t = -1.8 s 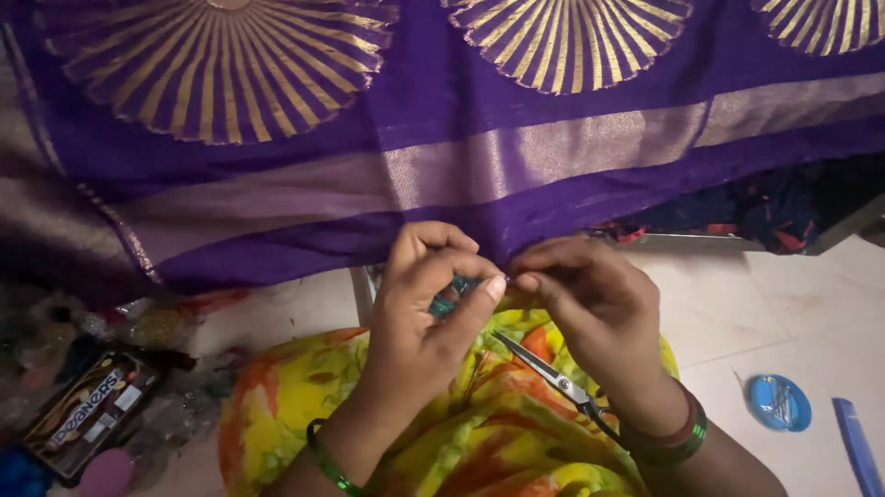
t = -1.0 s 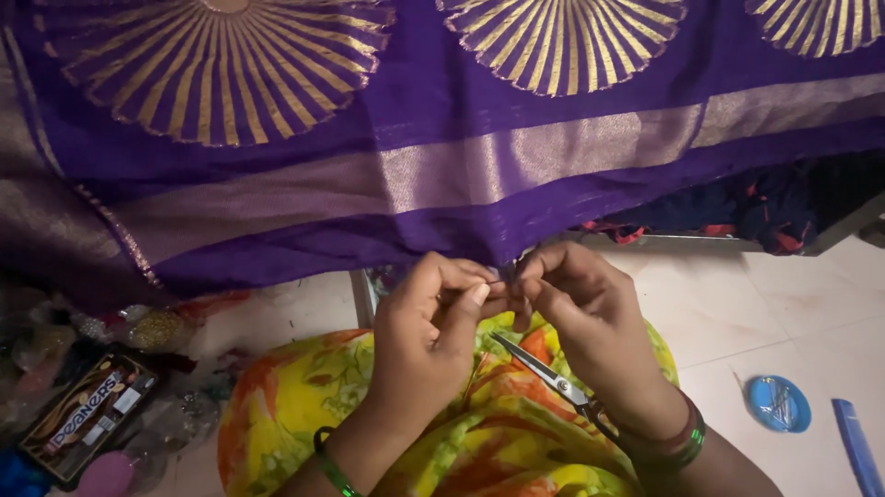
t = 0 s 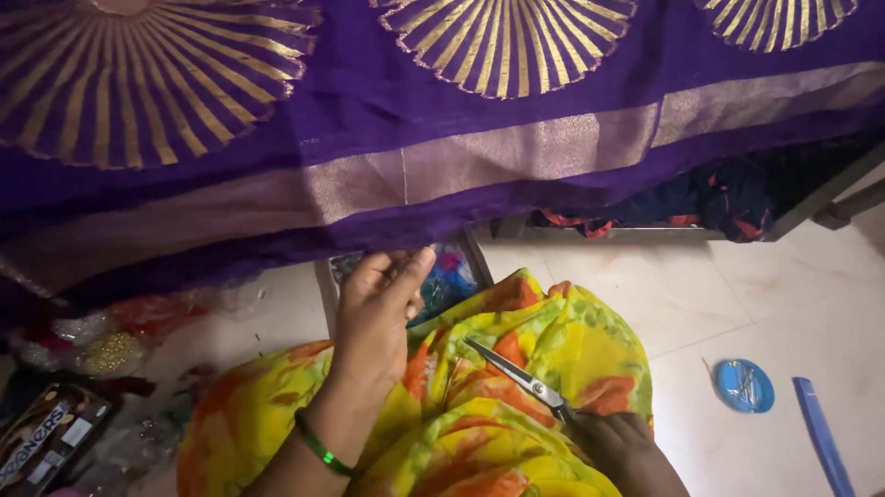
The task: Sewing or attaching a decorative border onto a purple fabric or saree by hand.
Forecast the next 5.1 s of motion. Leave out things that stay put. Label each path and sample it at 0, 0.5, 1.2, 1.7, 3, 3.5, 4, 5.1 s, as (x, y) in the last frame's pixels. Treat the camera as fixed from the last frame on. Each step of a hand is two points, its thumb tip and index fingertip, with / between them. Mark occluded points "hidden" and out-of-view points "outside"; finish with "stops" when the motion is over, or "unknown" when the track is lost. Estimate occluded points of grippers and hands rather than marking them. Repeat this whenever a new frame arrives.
black-handled scissors: (582, 415) (604, 425) (549, 354) (548, 347) (573, 385) stops
needle with purple thread: (429, 251) (440, 264) (430, 292) (427, 299) (494, 363) (558, 330) (574, 305) (439, 305)
left hand: (426, 257)/(421, 257) (440, 269)/(442, 267) (431, 302)/(426, 304) (430, 306)/(417, 310) (486, 372)/(485, 370) (332, 299)/(332, 297) (354, 324)/(342, 292) (417, 304)/(424, 292)

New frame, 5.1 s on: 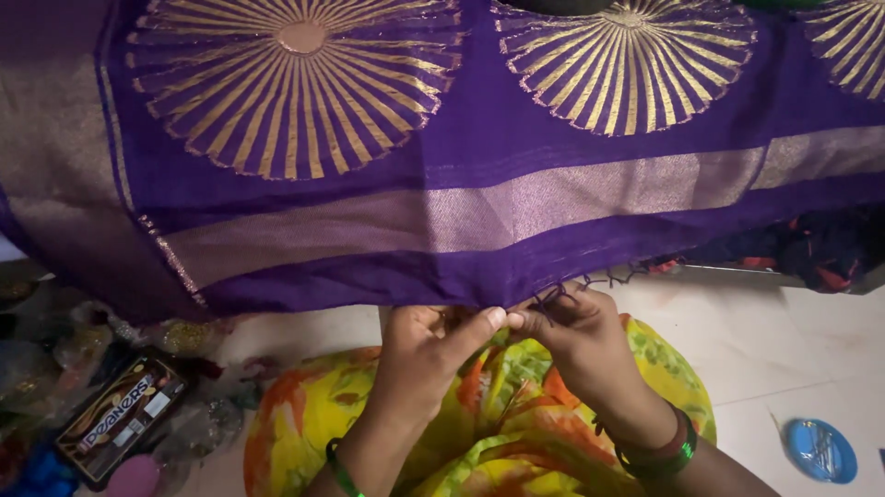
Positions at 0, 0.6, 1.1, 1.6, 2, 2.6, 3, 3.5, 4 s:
needle with purple thread: (509, 318) (509, 319) (498, 310) (501, 316) (506, 358) (508, 369) (502, 367) stops
left hand: (495, 314)/(502, 304) (492, 310)/(496, 306) (477, 302)/(483, 306) (487, 306)/(496, 309) (486, 318)/(489, 310) (496, 299)/(496, 296) (494, 297)/(499, 295) (490, 306)/(490, 303) (487, 312)/(487, 318)
right hand: (516, 319)/(514, 308) (529, 327)/(538, 314) (515, 320)/(505, 309) (521, 339)/(519, 330) (525, 373)/(521, 360) (517, 416)/(518, 410) (519, 440)/(511, 435) (513, 437)/(508, 431) (515, 415)/(510, 410)

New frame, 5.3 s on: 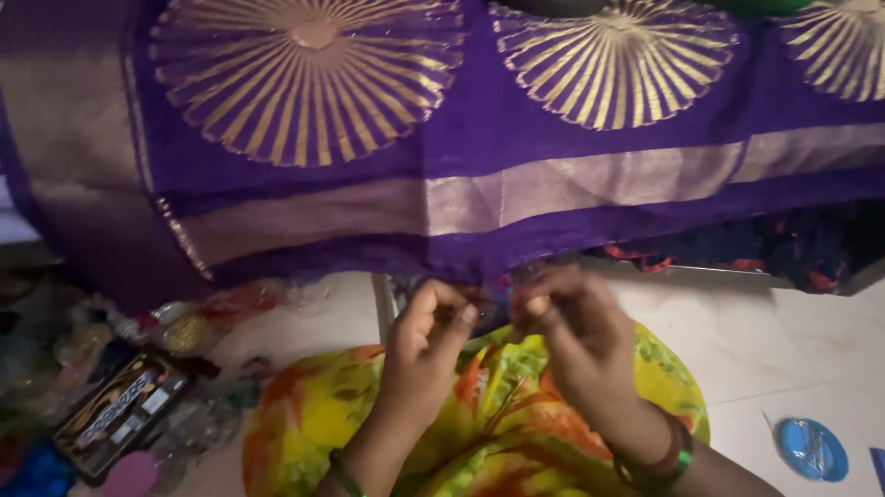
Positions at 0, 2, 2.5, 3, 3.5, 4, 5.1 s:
needle with purple thread: (509, 304) hidden hidden (492, 311) (500, 309) (506, 300) (492, 296)
left hand: (471, 311)/(466, 313) (468, 301)/(469, 296) (445, 275)/(459, 274) (481, 318)/(486, 317) (480, 313)/(487, 312) (487, 311)/(495, 297) (487, 307)/(479, 300)

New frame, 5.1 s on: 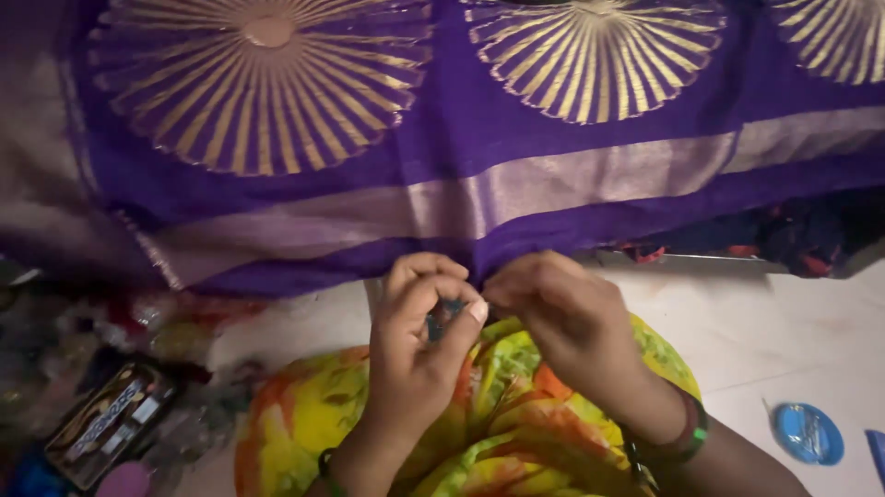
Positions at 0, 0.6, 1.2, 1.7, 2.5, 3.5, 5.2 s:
needle with purple thread: (483, 297) (496, 318) (501, 333) (550, 324) (500, 305) (497, 322) (466, 274)
left hand: (477, 309)/(469, 301) (485, 325)/(483, 322) (490, 344)/(486, 337) (529, 360)/(545, 323) (497, 315)/(486, 309) (485, 328)/(480, 327) (471, 279)/(467, 280)
right hand: (510, 302)/(499, 291) (517, 326)/(515, 324) (522, 350)/(522, 343) (563, 348)/(564, 340) (519, 321)/(514, 297) (530, 332)/(523, 323) outside/(651, 493)

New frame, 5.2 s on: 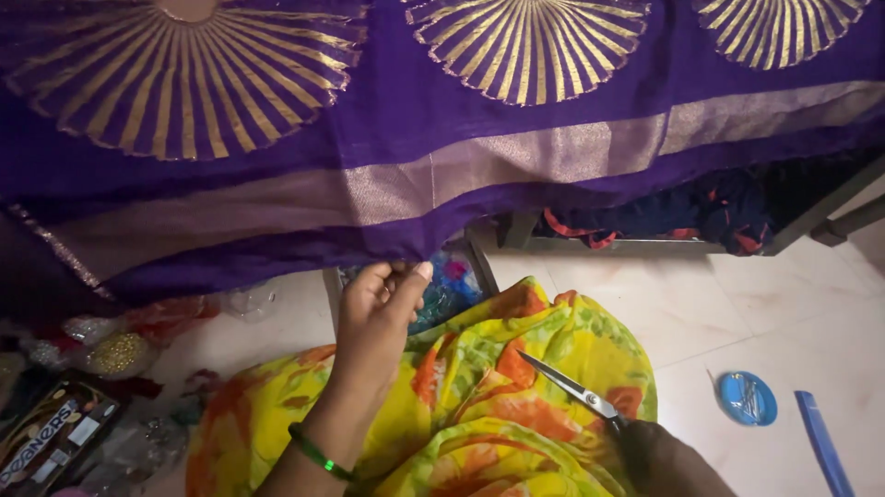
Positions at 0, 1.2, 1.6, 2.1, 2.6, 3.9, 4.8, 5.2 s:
black-handled scissors: (599, 405) (522, 342) (521, 369) (520, 407) stops
needle with purple thread: (422, 268) (397, 297) (428, 323) (470, 384) (558, 289) (415, 307) (411, 301) (415, 315)
left hand: (426, 272)/(424, 274) (402, 302)/(403, 303) (430, 322)/(425, 321) (393, 325)/(398, 326) (365, 306)/(365, 297) (395, 304)/(399, 307) (397, 294)/(408, 297) (395, 295)/(405, 298)
right hand: outside/(612, 471) (546, 409)/(558, 370) (593, 442)/(584, 413) (503, 383)/(490, 382) (586, 291)/(584, 293) (420, 306)/(414, 303) (418, 302)/(421, 289) (422, 314)/(429, 298)

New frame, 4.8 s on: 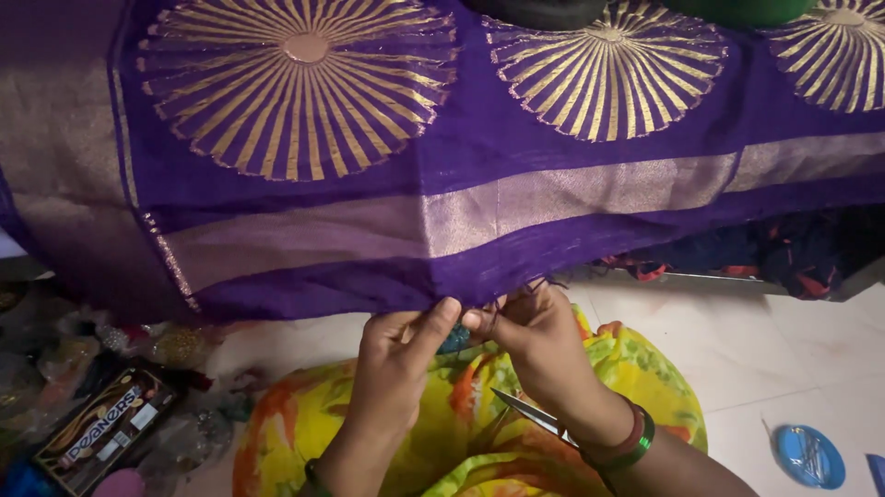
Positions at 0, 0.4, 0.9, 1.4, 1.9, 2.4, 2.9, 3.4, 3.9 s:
needle with purple thread: (463, 313) (471, 328) (472, 352) (483, 389) (480, 390) (480, 305) (468, 314) (455, 325) (438, 306)
left hand: (450, 306)/(461, 309) (448, 306)/(457, 310) (462, 317)/(471, 326) (458, 320)/(467, 317) (457, 310)/(467, 309) (458, 322)/(463, 320) (453, 330)/(457, 321) (448, 328)/(446, 320) (440, 322)/(435, 312)
right hand: (470, 315)/(473, 303) (476, 327)/(486, 313) (486, 356)/(486, 351) (499, 431)/(497, 432) (491, 447)/(492, 450) (513, 320)/(500, 305) (499, 327)/(483, 313) (484, 331)/(469, 318) (473, 339)/(445, 297)

